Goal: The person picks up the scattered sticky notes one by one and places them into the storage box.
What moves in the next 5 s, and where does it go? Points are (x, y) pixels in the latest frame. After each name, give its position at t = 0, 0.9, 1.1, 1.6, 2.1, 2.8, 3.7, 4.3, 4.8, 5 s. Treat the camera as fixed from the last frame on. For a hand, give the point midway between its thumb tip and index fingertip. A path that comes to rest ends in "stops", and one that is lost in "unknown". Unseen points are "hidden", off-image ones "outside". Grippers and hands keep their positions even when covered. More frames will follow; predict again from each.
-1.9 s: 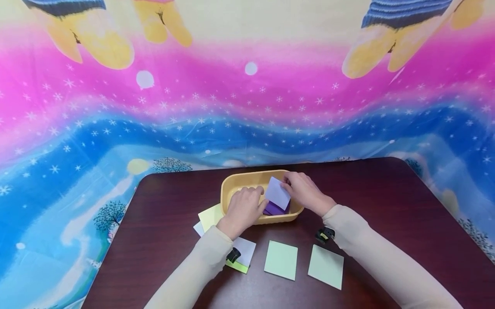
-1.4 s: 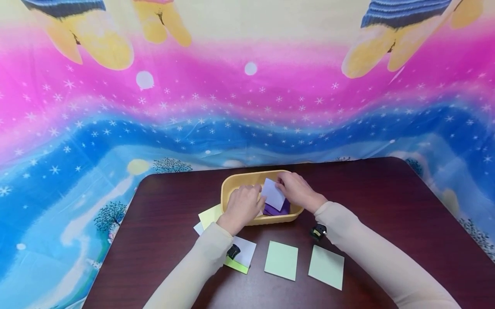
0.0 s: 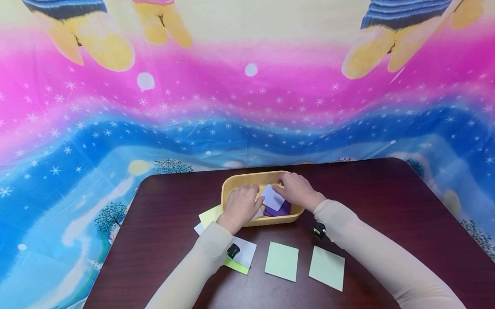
left hand: (263, 196) (263, 196) (262, 196) (261, 197) (258, 195) (256, 199) (251, 198) (248, 198) (244, 198) (242, 198)
right hand: (277, 187) (275, 189) (275, 190) (272, 193) (270, 196) (264, 199) (260, 200) (256, 202) stops

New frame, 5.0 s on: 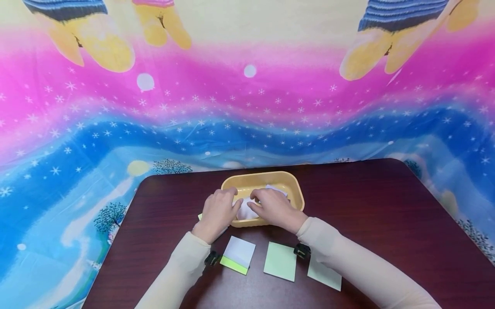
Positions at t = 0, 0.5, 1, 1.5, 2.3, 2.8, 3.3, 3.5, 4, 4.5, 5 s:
left hand: (241, 198) (235, 199) (233, 199) (229, 198) (220, 201) (216, 206) (215, 215) (214, 217) (213, 219) (212, 217) (207, 211)
right hand: (252, 203) (248, 205) (247, 206) (244, 206) (238, 207) (234, 209) (231, 210) stops

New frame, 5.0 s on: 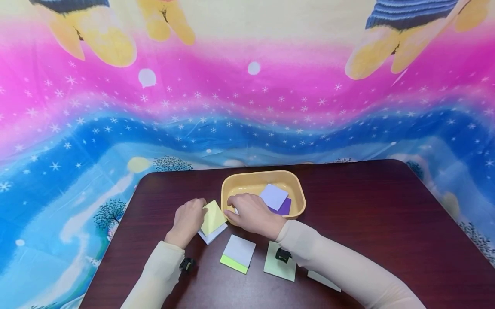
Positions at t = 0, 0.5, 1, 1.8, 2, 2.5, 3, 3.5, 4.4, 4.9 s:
pale yellow sticky note pad: (212, 218) (208, 213) (206, 210) (207, 207) (207, 206) (208, 202) (209, 197) (212, 197) (222, 197) (226, 196)
left hand: (208, 210) (204, 205) (202, 202) (203, 199) (204, 198) (205, 196) (206, 190) (209, 190) (218, 190) (223, 189)
right hand: (229, 210) (228, 210) (227, 209) (227, 208) (227, 208) (227, 206) (229, 205) (231, 203) (239, 200) (244, 198)

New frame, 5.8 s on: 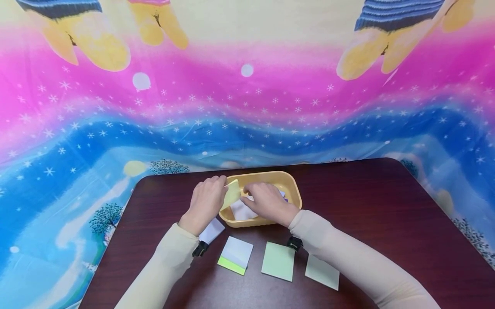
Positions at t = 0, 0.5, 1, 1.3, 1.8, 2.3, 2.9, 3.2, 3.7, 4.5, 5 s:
pale yellow sticky note pad: (230, 195) (235, 193) (238, 193) (240, 192) (242, 191) (245, 193) (247, 196) (247, 198) (246, 203) stops
left hand: (228, 187) (233, 187) (237, 188) (239, 187) (240, 186) (240, 189) (243, 193) (246, 196) (245, 203) stops
right hand: (245, 197) (248, 196) (248, 195) (249, 196) (251, 195) (253, 195) (256, 194) (258, 194) (258, 196) stops

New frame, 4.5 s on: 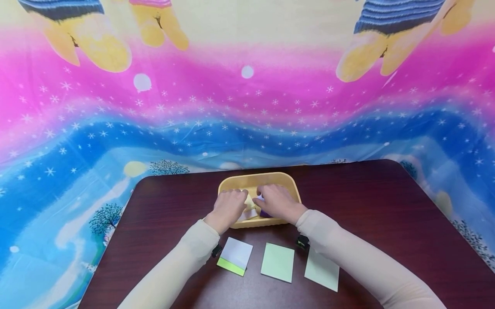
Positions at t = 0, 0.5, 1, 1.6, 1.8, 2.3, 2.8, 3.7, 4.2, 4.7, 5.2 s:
left hand: (247, 203) (247, 202) (247, 203) (248, 204) (248, 204) (249, 206) (251, 209) (257, 214) (262, 220) (264, 222) (268, 225)
right hand: (258, 199) (258, 199) (259, 199) (260, 201) (260, 201) (262, 202) (264, 204) (269, 208) (272, 211) (276, 212) (283, 214)

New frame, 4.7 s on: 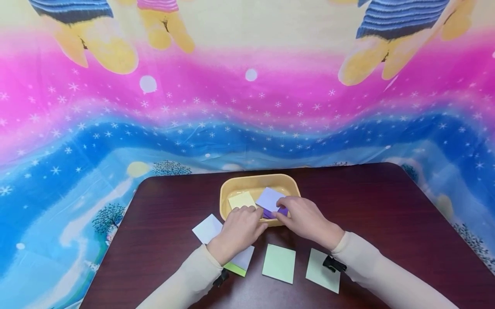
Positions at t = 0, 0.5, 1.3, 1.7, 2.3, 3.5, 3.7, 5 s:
left hand: (266, 222) (270, 226) (278, 232) (281, 235) (287, 242) (293, 245) (292, 245) (289, 244)
right hand: (278, 213) (285, 215) (302, 218) (308, 220) (314, 230) (321, 255) (322, 259) (322, 263)

